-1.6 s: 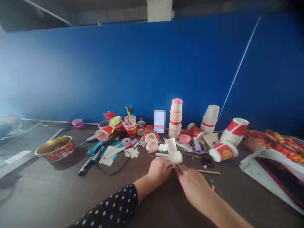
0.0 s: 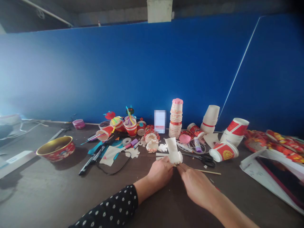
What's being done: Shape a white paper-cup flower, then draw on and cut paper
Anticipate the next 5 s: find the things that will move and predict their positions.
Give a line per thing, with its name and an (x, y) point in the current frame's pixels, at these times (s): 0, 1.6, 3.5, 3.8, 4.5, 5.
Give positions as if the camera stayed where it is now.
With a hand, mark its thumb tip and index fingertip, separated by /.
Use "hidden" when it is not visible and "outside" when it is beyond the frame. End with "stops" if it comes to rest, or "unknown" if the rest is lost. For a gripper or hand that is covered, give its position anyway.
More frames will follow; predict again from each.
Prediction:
thin wooden stick: (196, 170) hidden (204, 169) stops

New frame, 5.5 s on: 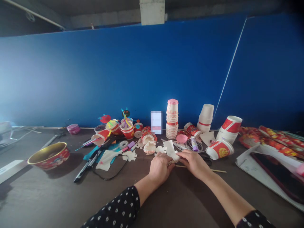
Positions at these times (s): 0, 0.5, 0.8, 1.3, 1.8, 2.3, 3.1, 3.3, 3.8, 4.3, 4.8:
thin wooden stick: (200, 168) (201, 169) (200, 168) (199, 168) (198, 170) (197, 170) (195, 168) (194, 168) (194, 169) (194, 169) (196, 171)
left hand: (175, 164)/(172, 164) (167, 181)/(170, 169) (169, 175)/(167, 177) (177, 181)/(175, 178) (179, 177)/(175, 177) (176, 175)/(175, 177) (172, 174)/(174, 176) stops
right hand: (180, 158)/(174, 155) (187, 170)/(185, 167) (187, 167)/(186, 171) (187, 167)/(186, 171) (185, 170)/(185, 176) (185, 171)/(183, 176) (181, 173)/(179, 176) stops

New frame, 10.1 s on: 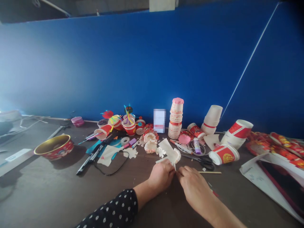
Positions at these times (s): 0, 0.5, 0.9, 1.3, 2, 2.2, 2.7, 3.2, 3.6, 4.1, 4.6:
thin wooden stick: (196, 172) (196, 172) (195, 170) (195, 170) (195, 169) (196, 171) (196, 169) (196, 168) (195, 168) (196, 167) (195, 165)
left hand: (173, 171)/(172, 177) (169, 172)/(173, 172) (169, 171)/(173, 171) (171, 169)/(174, 173) (171, 166)/(172, 171) (170, 168)/(172, 170) (172, 166)/(172, 172) (172, 165)/(171, 171) (172, 166)/(173, 171) (174, 166)/(174, 169) (174, 166)/(174, 167)
right hand: (183, 177)/(178, 179) (183, 177)/(176, 177) (181, 175)/(176, 175) (181, 174)/(175, 173) (183, 175)/(174, 170) (182, 176)/(175, 172) (183, 173)/(175, 170) (183, 173)/(174, 170) (183, 172)/(175, 170) (185, 172)/(174, 165) (185, 170)/(175, 165)

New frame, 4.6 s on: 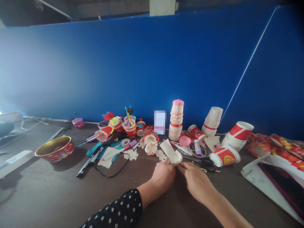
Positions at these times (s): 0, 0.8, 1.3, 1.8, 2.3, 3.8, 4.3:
thin wooden stick: (196, 167) (196, 168) (198, 171) (204, 172) stops
right hand: (186, 172)/(175, 167) (184, 164)/(179, 166) (185, 163)/(182, 168) (192, 165)/(191, 171) (177, 165)/(174, 168) (178, 164)/(171, 159) (178, 164)/(171, 158)

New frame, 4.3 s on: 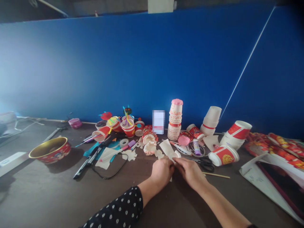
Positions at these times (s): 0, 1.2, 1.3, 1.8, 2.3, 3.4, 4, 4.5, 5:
thin wooden stick: (205, 173) (204, 173) (203, 173) (198, 175) (196, 176) stops
left hand: (172, 166)/(174, 168) (170, 175)/(170, 177) (172, 175)/(170, 179) (173, 176)/(171, 177) (175, 176)/(172, 175) (169, 175)/(171, 177) stops
right hand: (177, 164)/(170, 158) (188, 169)/(187, 173) (188, 169)/(186, 173) (183, 171)/(181, 175) (181, 174)/(179, 178) (178, 175)/(176, 178) (178, 177)/(177, 181) (177, 177)/(177, 181) (178, 177)/(175, 178)

